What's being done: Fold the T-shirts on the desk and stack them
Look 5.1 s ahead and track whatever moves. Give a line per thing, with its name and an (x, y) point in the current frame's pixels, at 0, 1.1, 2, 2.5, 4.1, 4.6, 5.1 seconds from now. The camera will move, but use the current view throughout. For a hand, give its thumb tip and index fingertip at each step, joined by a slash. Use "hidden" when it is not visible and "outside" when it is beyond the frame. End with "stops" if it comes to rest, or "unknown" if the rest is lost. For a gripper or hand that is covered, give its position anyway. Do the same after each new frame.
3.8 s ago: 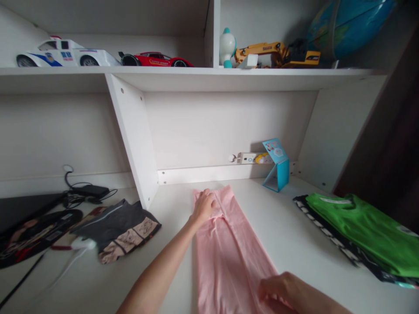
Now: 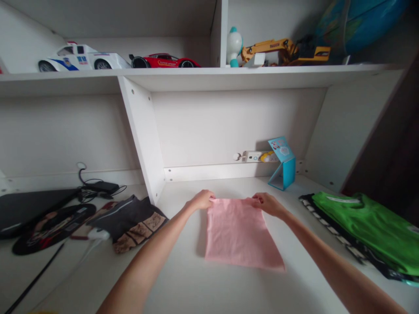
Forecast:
pink T-shirt with black lettering: (241, 232) (264, 234) (269, 225) (271, 227) (364, 219) stops
dark gray T-shirt with beige print: (130, 222) (130, 222) (130, 222) (130, 222) hidden (138, 223) (179, 212)
left hand: (211, 202)/(216, 200) (215, 214)/(222, 207) (244, 221)/(244, 229) (249, 231)/(249, 219) unknown
right hand: (254, 202)/(255, 201) (269, 262)/(268, 250) (294, 232)/(293, 225) (300, 231)/(301, 234) unknown

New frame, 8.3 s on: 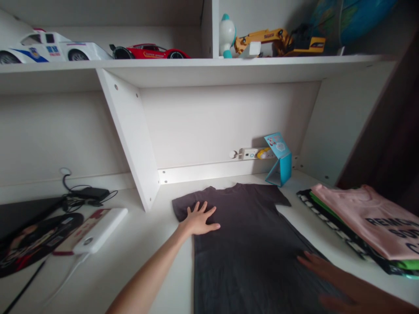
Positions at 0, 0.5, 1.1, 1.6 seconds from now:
dark gray T-shirt with beige print: (247, 249) (244, 240) (245, 247) (254, 252)
left hand: (221, 224)/(216, 207) (210, 213)/(203, 198) unknown
right hand: (313, 285)/(297, 254) (259, 204)/(258, 195) (253, 205)/(255, 194) outside/(188, 289)

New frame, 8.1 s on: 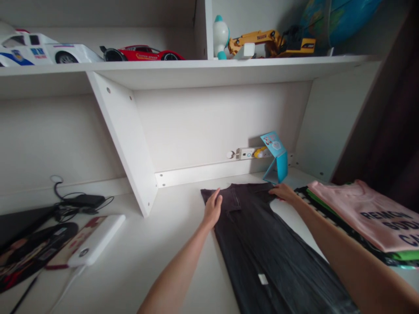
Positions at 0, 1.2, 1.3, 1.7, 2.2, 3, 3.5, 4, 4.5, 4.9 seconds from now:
dark gray T-shirt with beige print: (265, 244) (258, 257) (256, 254) (249, 249) (246, 244) (264, 277) (274, 276) (250, 230) (246, 226) (257, 193)
left hand: (221, 197)/(220, 190) (220, 199)/(219, 195) (220, 200)/(218, 196) (247, 204)/(241, 193) (249, 199)/(239, 186) (278, 278)/(260, 231) outside (224, 203)/(224, 202) (221, 205)/(222, 203) (224, 183)/(225, 177)
right hand: (264, 181)/(266, 180) (309, 292)/(306, 299) (304, 282)/(299, 288) (278, 289)/(263, 255) (280, 296)/(268, 264) outside (350, 299)/(327, 280) (252, 196)/(253, 197) (257, 216)/(262, 213) (276, 192)/(274, 180)

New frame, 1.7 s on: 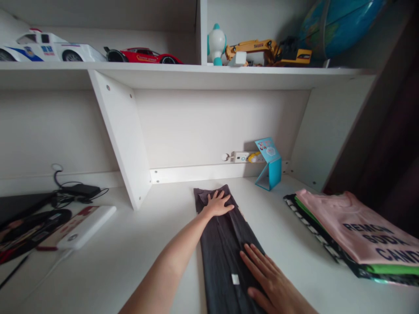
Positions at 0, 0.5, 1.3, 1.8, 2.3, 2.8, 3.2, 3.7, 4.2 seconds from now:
dark gray T-shirt with beige print: (229, 249) (227, 244) (234, 274) (240, 272) (233, 231) (231, 227) (240, 195) (227, 246) (241, 241)
left hand: (234, 206)/(230, 195) (237, 201)/(229, 188) (246, 276)/(239, 232) (215, 313)/outside (210, 203)/(211, 201) (209, 205)/(210, 203) (211, 183)/(212, 178) (202, 215)/(206, 211) (210, 230)/(216, 224)
right hand: (249, 288)/(240, 255) (251, 296)/(242, 264) outside (306, 299)/(290, 282) (240, 198)/(241, 200) (242, 218)/(247, 216) (256, 195)/(256, 184) (251, 247)/(238, 234) (267, 256)/(265, 243)

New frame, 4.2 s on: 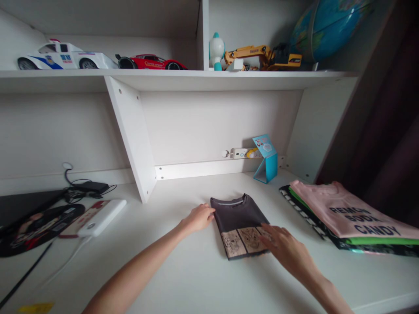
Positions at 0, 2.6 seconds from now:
pink T-shirt with black lettering: (346, 210) (259, 175)
dark gray T-shirt with beige print: (241, 225) (245, 191)
stack of folded green, black and striped T-shirts: (331, 233) (272, 202)
right hand: (264, 235)/(262, 226) (257, 168)/(260, 177)

